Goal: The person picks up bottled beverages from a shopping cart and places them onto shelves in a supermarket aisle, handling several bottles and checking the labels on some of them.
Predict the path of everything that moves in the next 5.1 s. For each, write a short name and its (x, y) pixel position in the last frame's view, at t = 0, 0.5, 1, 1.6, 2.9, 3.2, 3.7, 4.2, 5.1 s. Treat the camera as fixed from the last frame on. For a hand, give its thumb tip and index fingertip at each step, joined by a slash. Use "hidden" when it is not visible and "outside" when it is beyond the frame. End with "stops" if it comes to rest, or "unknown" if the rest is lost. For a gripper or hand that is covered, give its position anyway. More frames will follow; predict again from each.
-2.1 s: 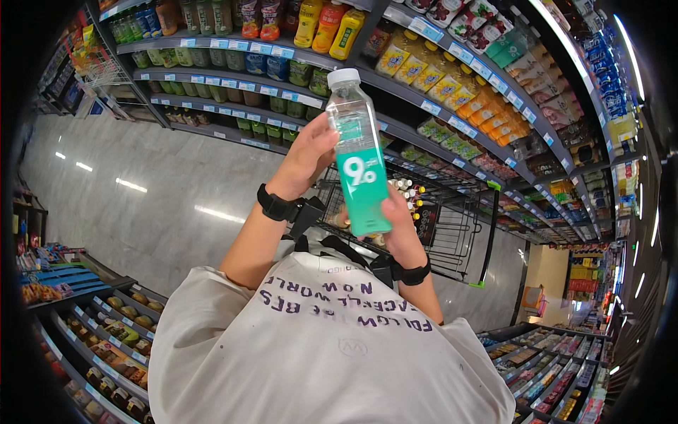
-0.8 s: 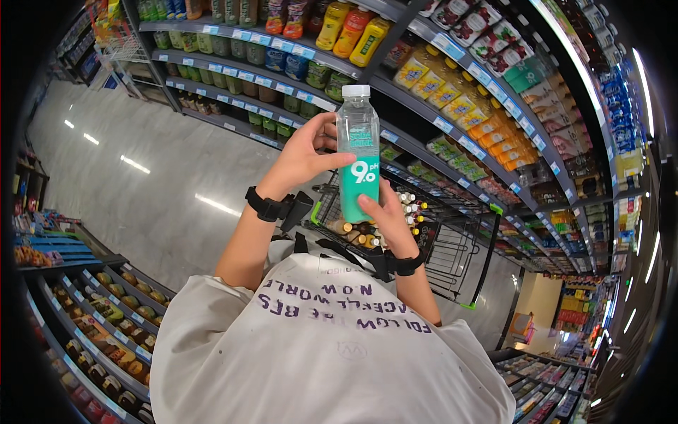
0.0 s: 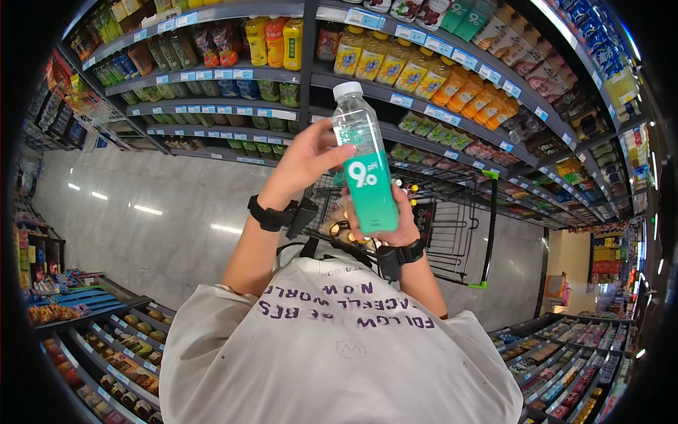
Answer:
green-label pH 9.0 water bottle: (366, 160) (390, 142) (477, 27) (464, 5) hidden hidden hidden (468, 18) (468, 18)
green-label pH 9.0 water bottle: hidden hidden (365, 168) (365, 168) (340, 179) (338, 175) (368, 165) (442, 156) (513, 154)
left hand: (353, 147)/(350, 130) (382, 135)/(365, 114) (458, 37)/(456, 13) (450, 23)/(444, 7) (305, 199)/(310, 199) (331, 197)/(326, 172) (371, 183)/(364, 167) (435, 163)/(435, 151) (476, 114)/(495, 127)
right hand: (393, 176)/(348, 183) (392, 176)/(383, 157) (447, 54)/(470, 36) (441, 27)/(460, 16) (340, 185)/(344, 176) (347, 178)/(347, 163) (395, 174)/(391, 169) (426, 211)/(432, 182) (489, 203)/(491, 173)

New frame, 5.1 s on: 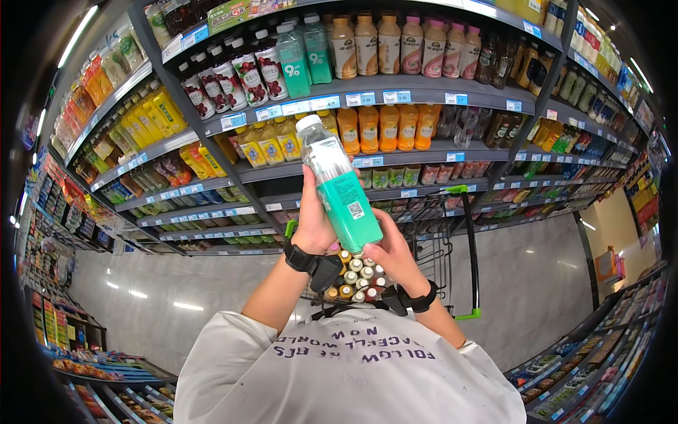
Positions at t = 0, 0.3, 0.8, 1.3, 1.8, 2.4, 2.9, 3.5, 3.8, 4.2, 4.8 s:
green-label pH 9.0 water bottle: (339, 185) (338, 183) (334, 189) (345, 198) (350, 206) (363, 219) (364, 204) (355, 203) (359, 203) (344, 200) (288, 113)
left hand: (302, 164)/(350, 160) (298, 165)/(330, 151) (304, 169)/(328, 156) (325, 179)/(339, 165) (343, 190)/(333, 174) (366, 218)/(344, 183) (362, 220)/(352, 190) (348, 209)/(343, 188) (331, 197)/(339, 183) (329, 198)/(322, 180) (305, 139)/(297, 99)
right hand: (360, 247)/(366, 210) (356, 244)/(376, 200) (350, 252)/(368, 203) (373, 253)/(367, 214) (365, 245)/(361, 223) (374, 256)/(349, 241) (357, 253)/(362, 225) (354, 246)/(365, 221) (383, 220)/(350, 227) (371, 220)/(339, 225) (318, 155)/(330, 122)

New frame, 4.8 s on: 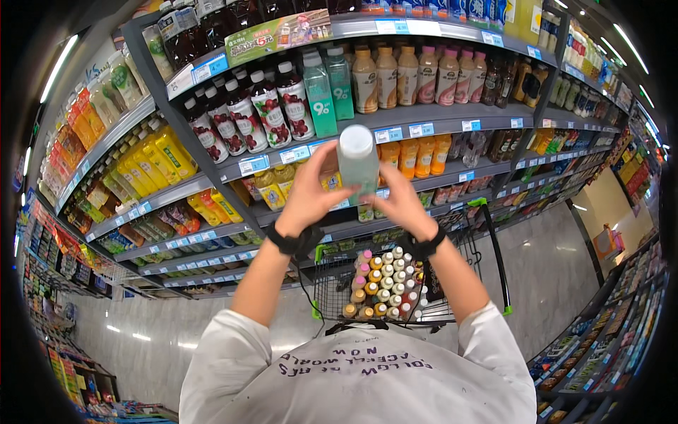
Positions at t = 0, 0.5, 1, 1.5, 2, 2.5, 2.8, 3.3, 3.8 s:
green-label pH 9.0 water bottle: (358, 164) (343, 86) (344, 85) (323, 117) (323, 117) (323, 117) hidden hidden hidden
beige milk tea bottle: (350, 311) (350, 311) (350, 311) (350, 311) (350, 311) (350, 311) (350, 311) (378, 305) (375, 306)
wire shopping cart with green corners: (403, 276) (403, 276) (403, 276) (403, 276) (413, 282) (425, 279) (430, 272) stops
left hand: (360, 185)/(344, 141) (352, 115)/(334, 97) (351, 127)/(341, 110) (298, 256)/(299, 253) (342, 309)/(325, 303) (347, 312)/(329, 306) (355, 309)/(337, 303) (362, 317)/(344, 309) (360, 319)/(347, 308)
right hand: (364, 197)/(370, 161) (351, 115)/(352, 94) (351, 114)/(361, 111) (397, 247)/(397, 241) (435, 335)/(439, 330) (446, 316)/(449, 314) (455, 309)/(456, 307) (389, 310)/(386, 303) (383, 316)/(385, 311)

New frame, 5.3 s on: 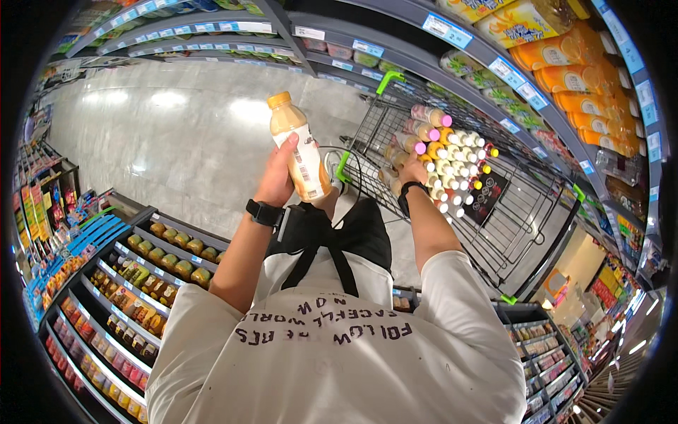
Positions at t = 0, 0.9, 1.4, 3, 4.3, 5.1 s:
beige milk tea bottle: (298, 149) (422, 155) (433, 159) (484, 153) (460, 147) (463, 158)
beige milk tea bottle: (398, 158) (511, 366) (495, 325) (556, 263) (554, 275) (543, 263)
left hand: (289, 133)/(307, 133) (466, 203)/(470, 184) (502, 273)/(515, 247) (562, 284)/(562, 258) (546, 264)/(544, 244) (550, 274)/(545, 253)
right hand: (397, 164)/(413, 154) (543, 387)/(558, 347) (543, 309)/(522, 288) (567, 282)/(560, 264) (566, 293)/(562, 275) (558, 278)/(552, 262)

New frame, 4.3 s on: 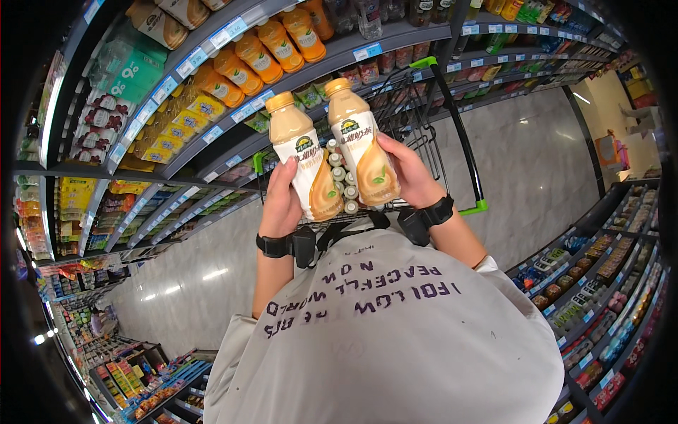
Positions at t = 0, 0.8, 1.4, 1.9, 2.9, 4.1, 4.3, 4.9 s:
beige milk tea bottle: (303, 158) (312, 162) (312, 162) (308, 162) (306, 164) (240, 156) (202, 140) (130, 35)
beige milk tea bottle: (362, 144) (363, 150) (361, 155) (363, 150) (362, 153) (317, 150) (294, 129) (182, 1)
left hand: (288, 158)/(306, 148) (294, 158)/(322, 148) (293, 157)/(321, 149) (298, 165)/(310, 152) (300, 165)/(317, 155) (255, 161)/(252, 143) (228, 147)/(217, 121) (162, 28)/(137, 24)
right hand: (379, 135)/(352, 136) (376, 138)/(359, 140) (378, 140)/(356, 144) (375, 146)/(358, 141) (371, 150)/(352, 144) (321, 157)/(317, 136) (295, 144)/(301, 107) (186, 15)/outside

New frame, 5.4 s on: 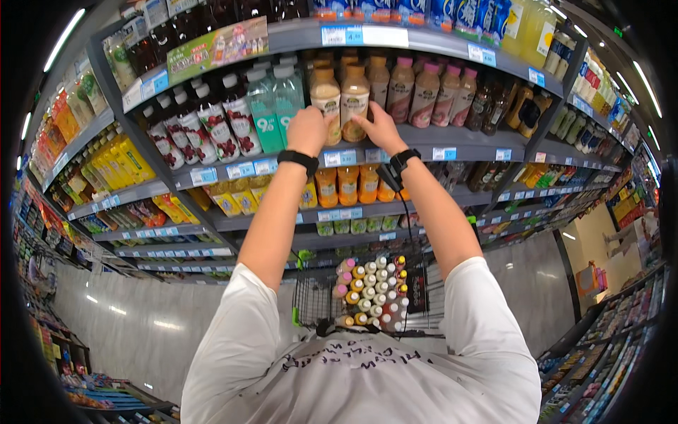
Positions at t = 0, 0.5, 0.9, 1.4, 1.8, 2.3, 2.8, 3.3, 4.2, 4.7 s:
beige milk tea bottle: (325, 106) hidden hidden hidden hidden hidden (325, 125) stops
beige milk tea bottle: (346, 321) (346, 321) (346, 321) (343, 321) (329, 310) (327, 269) (331, 249) (369, 251) (408, 272) (409, 266)
left hand: (333, 116)/(314, 118) (323, 198)/(321, 190) (316, 315)/(316, 313) (312, 314)/(313, 310) (326, 324)/(324, 298) (335, 280)/(340, 262) (333, 248)/(333, 230) (353, 238)/(367, 220) (383, 229)/(392, 229) (387, 229)/(390, 225)
right hand: (353, 114)/(363, 103) (371, 130)/(380, 115) (353, 318)/(355, 314) (342, 325)/(344, 323) (339, 322)/(335, 309) (355, 273)/(357, 261) (347, 291)/(363, 257) (386, 292)/(400, 258) (437, 293)/(414, 274) (431, 290)/(413, 273)

